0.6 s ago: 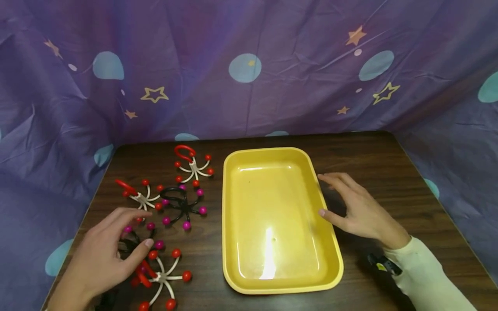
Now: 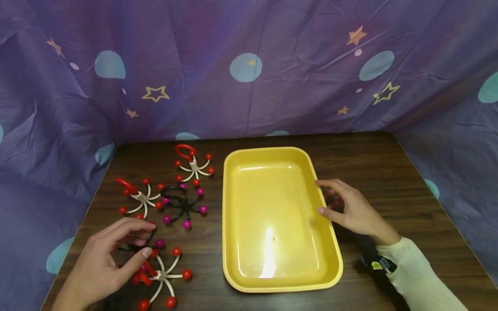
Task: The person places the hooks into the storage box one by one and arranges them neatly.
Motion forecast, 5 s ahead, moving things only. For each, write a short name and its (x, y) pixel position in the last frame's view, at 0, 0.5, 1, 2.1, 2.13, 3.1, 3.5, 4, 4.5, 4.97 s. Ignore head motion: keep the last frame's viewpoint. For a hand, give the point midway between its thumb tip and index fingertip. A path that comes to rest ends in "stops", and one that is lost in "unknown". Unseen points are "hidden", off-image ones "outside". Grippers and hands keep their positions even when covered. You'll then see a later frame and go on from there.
white and red multi-prong hook: (162, 276) (162, 276) (162, 276) (178, 269) (179, 268) (186, 248) (193, 230) (205, 204) (224, 191) (238, 182)
left hand: (165, 235) (164, 250) (157, 255) (172, 254) (172, 253) (185, 229) (190, 209) (206, 182) (228, 165) (246, 157)

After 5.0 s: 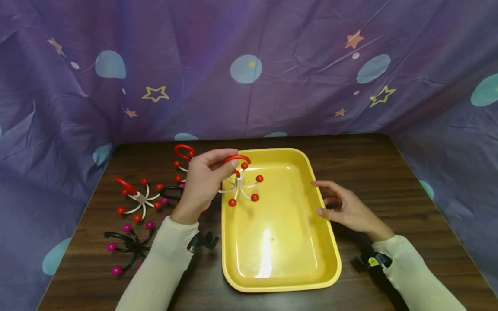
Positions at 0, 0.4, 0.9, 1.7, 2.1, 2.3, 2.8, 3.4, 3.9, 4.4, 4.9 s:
white and red multi-prong hook: (238, 181) (263, 176) (282, 176) stops
left hand: (246, 157) (271, 153) (293, 154) (296, 153) (286, 147) (282, 146) (273, 153) (256, 166) (228, 179) (195, 186) (158, 197)

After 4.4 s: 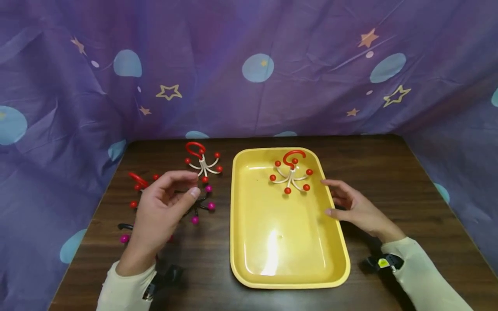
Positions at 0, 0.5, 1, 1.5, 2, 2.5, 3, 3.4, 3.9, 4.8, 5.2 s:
black and pink multi-prong hook: (129, 232) (129, 232) (129, 232) (129, 232) (129, 232) (152, 234) (156, 235) (166, 234) (173, 231) (201, 207) (219, 188)
left hand: (205, 182) (170, 192) (143, 201) (139, 206) (144, 220) (145, 222) (145, 222) (151, 221) (161, 216) (201, 188) (220, 166)

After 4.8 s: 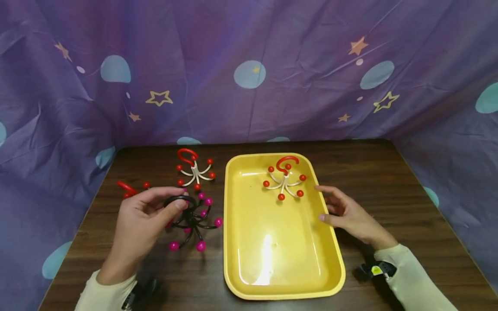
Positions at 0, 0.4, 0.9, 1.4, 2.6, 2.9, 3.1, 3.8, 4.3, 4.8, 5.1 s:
black and pink multi-prong hook: (191, 219) (208, 198) (231, 182) (250, 177) (253, 183) stops
left hand: (193, 196) (212, 173) (237, 156) (259, 152) (266, 162) (266, 162) (266, 161) (255, 154) (244, 157) (219, 159) (204, 161)

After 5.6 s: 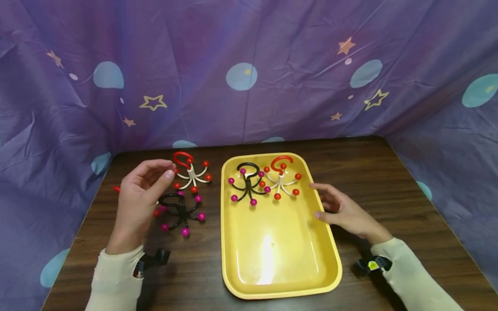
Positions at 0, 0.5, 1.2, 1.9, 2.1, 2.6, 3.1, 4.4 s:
black and pink multi-prong hook: (182, 212) (182, 212) (182, 212) (182, 212) (182, 211) (183, 211) (186, 210) (200, 197)
left hand: (183, 168) (174, 176) (174, 192) (178, 196) (179, 196) (179, 194) (181, 190) (195, 175)

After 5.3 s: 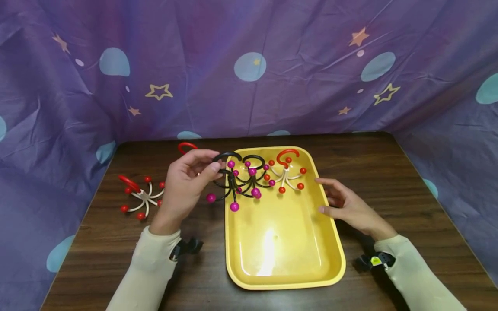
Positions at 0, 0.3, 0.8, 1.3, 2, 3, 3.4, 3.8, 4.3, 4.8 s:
black and pink multi-prong hook: (232, 181) (248, 181) (273, 187) (291, 196) (295, 203) stops
left hand: (228, 160) (244, 162) (274, 165) (296, 175) (303, 185) (302, 186) (301, 184) (291, 178) (269, 171) (243, 165)

